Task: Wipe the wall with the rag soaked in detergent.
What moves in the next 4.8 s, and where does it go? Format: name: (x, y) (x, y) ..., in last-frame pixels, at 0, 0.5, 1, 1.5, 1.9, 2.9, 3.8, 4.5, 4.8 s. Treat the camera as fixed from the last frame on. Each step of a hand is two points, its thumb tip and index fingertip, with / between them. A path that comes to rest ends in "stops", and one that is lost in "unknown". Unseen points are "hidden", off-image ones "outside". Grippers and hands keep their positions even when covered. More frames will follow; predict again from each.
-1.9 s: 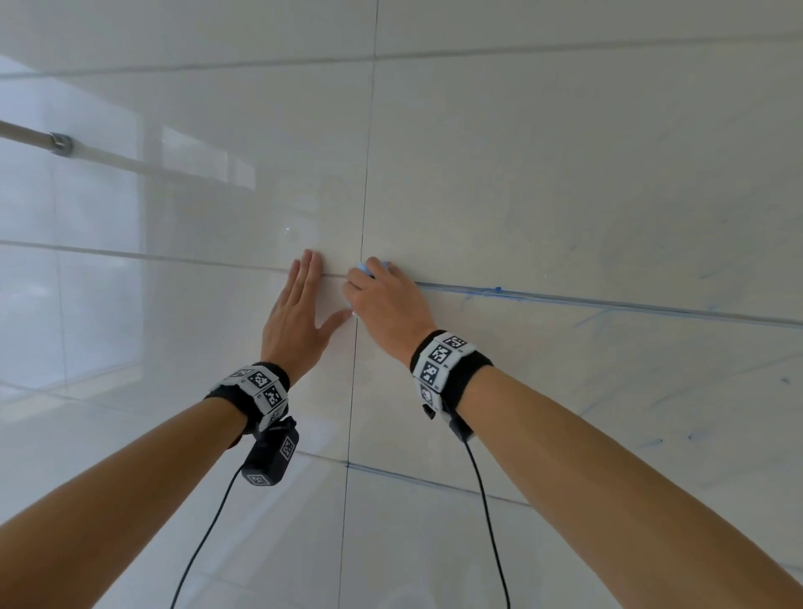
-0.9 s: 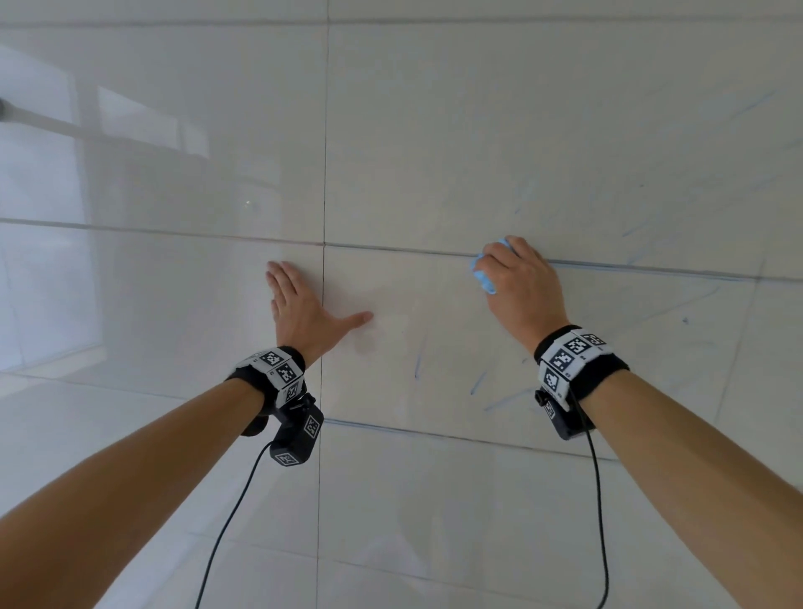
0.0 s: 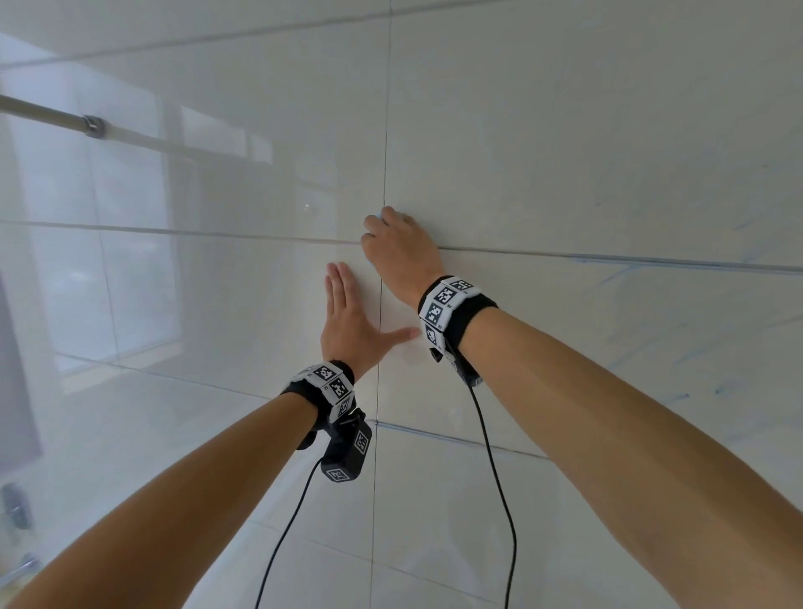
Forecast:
light blue rag: (381, 226) (461, 251) (633, 259) (793, 267) outside outside (772, 178) outside outside
left hand: (420, 327)/(334, 269) (432, 336)/(355, 269) (552, 342)/(472, 263) (715, 323)/(610, 241) outside/(707, 242) (682, 248)/(639, 200) (525, 216)/(479, 188) (516, 223)/(487, 186) (504, 230)/(490, 184)
right hand: (382, 247)/(377, 249) (477, 270)/(469, 276) (648, 270)/(633, 271) outside/(796, 284) outside outside (742, 193)/(774, 172) outside outside

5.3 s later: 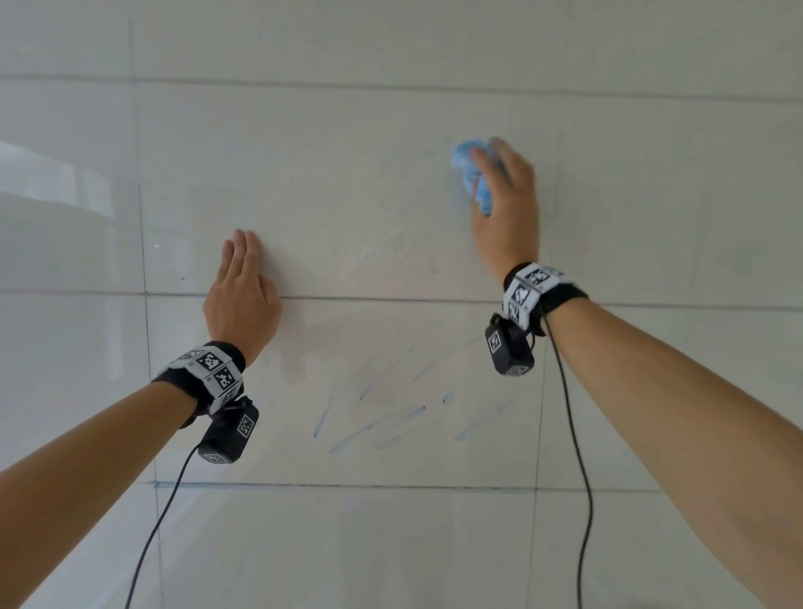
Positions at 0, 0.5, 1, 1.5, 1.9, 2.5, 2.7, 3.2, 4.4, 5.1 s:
light blue rag: (476, 168) (367, 164) (332, 169) (162, 235) (162, 292) (305, 194) (316, 112) (255, 277) (417, 179) (430, 213)
left hand: (255, 279)/(244, 235) (250, 285)/(247, 238) (222, 291)/(134, 252) (208, 328)/(95, 308) (209, 344)/(99, 312) (276, 315)/(171, 266) (280, 310)/(177, 255) (278, 312)/(182, 259) (306, 275)/(262, 230) (354, 271)/(312, 223)
right hand: (490, 204)/(474, 158) (379, 185)/(362, 166) (352, 197)/(329, 164) (189, 247)/(163, 236) (190, 303)/(168, 299) (322, 210)/(300, 197) (339, 126)/(313, 114) (286, 295)/(262, 286) (428, 190)/(412, 179) (437, 212)/(419, 211)

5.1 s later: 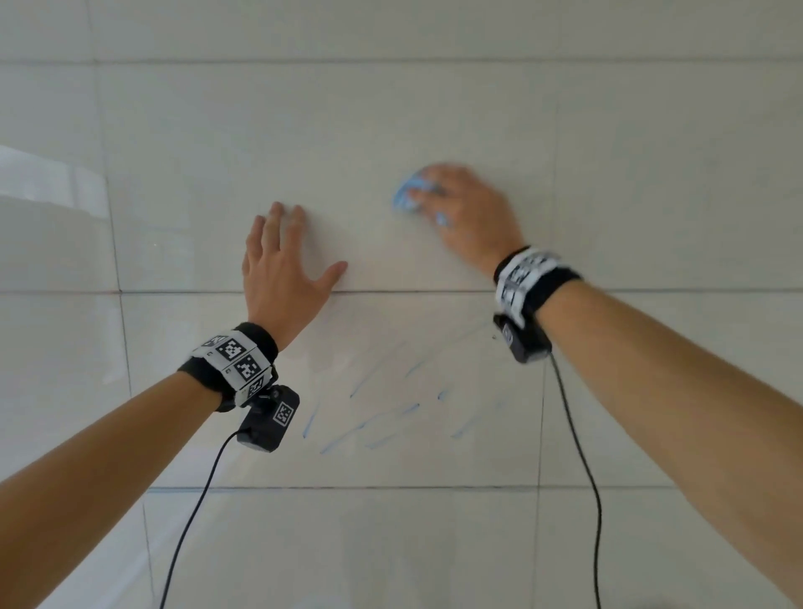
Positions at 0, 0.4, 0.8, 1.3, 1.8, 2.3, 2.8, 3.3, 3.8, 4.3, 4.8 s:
light blue rag: (417, 196) (412, 213) (485, 181) (470, 290) (536, 142) (518, 169) (413, 257) (350, 312) (161, 316) (104, 321) (289, 310)
left hand: (338, 262)/(291, 211) (337, 262)/(292, 213) (339, 266)/(303, 216) (409, 272)/(386, 220) (407, 261)/(392, 216) (395, 268)/(394, 220) (332, 287)/(322, 237) (200, 337)/(151, 302) (130, 373)/(96, 340) (130, 388)/(104, 342) (240, 341)/(216, 294)
right hand: (424, 194)/(406, 195) (422, 219)/(406, 213) (492, 185)/(474, 178) (483, 300)/(463, 295) (546, 163)/(525, 142) (524, 176)/(503, 168) (427, 269)/(408, 258) (374, 327)/(346, 317) (187, 323)/(165, 316) (124, 317)/(100, 312) (308, 314)/(283, 305)

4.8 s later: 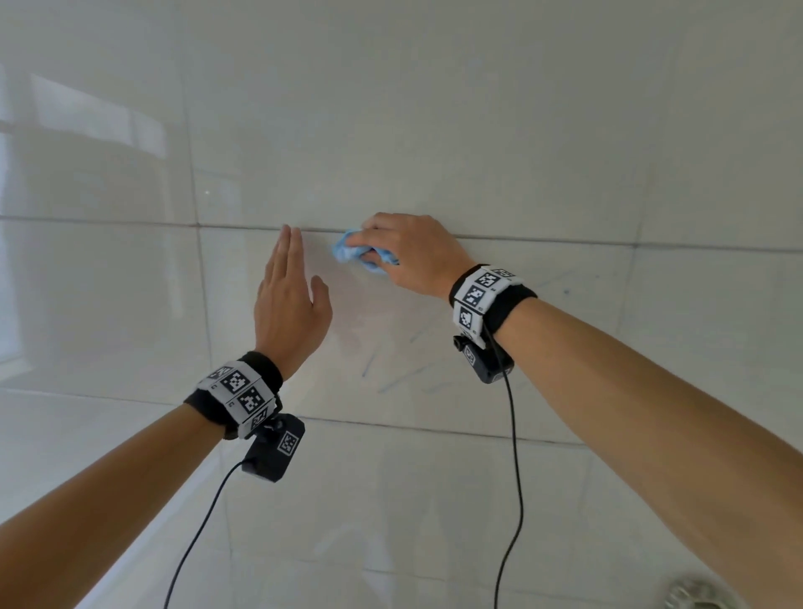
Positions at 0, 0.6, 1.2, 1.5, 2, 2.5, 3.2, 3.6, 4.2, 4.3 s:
light blue rag: (360, 250) (639, 262) (606, 272) (712, 227) (577, 256) (607, 214) (408, 262) (340, 187) (191, 249) (193, 318)
left hand: (312, 278)/(290, 231) (471, 269)/(457, 211) (498, 250)/(505, 195) (494, 250)/(505, 199) (481, 242)/(504, 204) (484, 252)/(497, 197) (320, 272)/(253, 251) (246, 303)/(222, 260) (161, 364)/(180, 299) (144, 375)/(159, 310)
right hand: (379, 256)/(355, 245) (655, 263)/(630, 252) (611, 286)/(606, 264) (718, 238)/(721, 213) (591, 262)/(578, 244) (618, 251)/(611, 208) (435, 279)/(401, 264) (362, 206)/(332, 189) (219, 272)/(192, 263) (214, 338)/(192, 330)

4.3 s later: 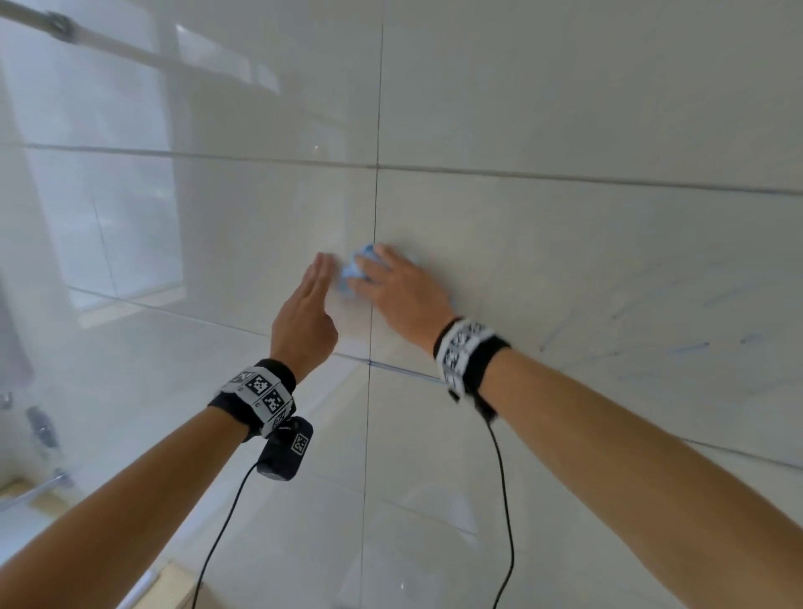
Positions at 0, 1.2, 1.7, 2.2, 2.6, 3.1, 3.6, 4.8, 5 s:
light blue rag: (360, 269) (450, 396) (576, 430) (757, 479) outside outside outside outside outside
left hand: (311, 321)/(326, 257) (366, 371)/(363, 316) (451, 404)/(441, 344) (515, 437)/(490, 376) (614, 461)/(518, 387) (617, 462)/(491, 421) (769, 540)/(690, 449) outside outside
right hand: (379, 291)/(357, 281) (467, 455)/(444, 409) (597, 482)/(568, 442) (797, 527)/(735, 487) outside outside outside outside outside

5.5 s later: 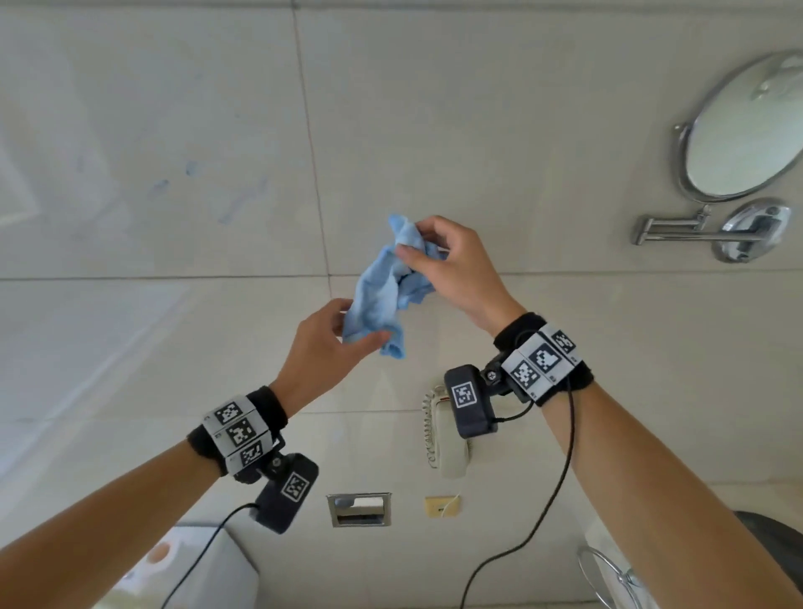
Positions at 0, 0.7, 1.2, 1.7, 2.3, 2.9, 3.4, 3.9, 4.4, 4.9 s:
light blue rag: (390, 286) (288, 344) (274, 315) (257, 294) (230, 295) (97, 227) outside outside outside outside
left hand: (387, 331)/(363, 326) (290, 324)/(279, 309) (278, 338)/(265, 288) (258, 315)/(247, 265) (215, 288)/(204, 286) (37, 285)/outside outside outside outside outside
right hand: (400, 247)/(406, 244) (291, 295)/(266, 325) (285, 278)/(261, 288) (266, 275)/(260, 272) (221, 282)/(216, 290) (88, 226)/(109, 191) outside outside outside outside

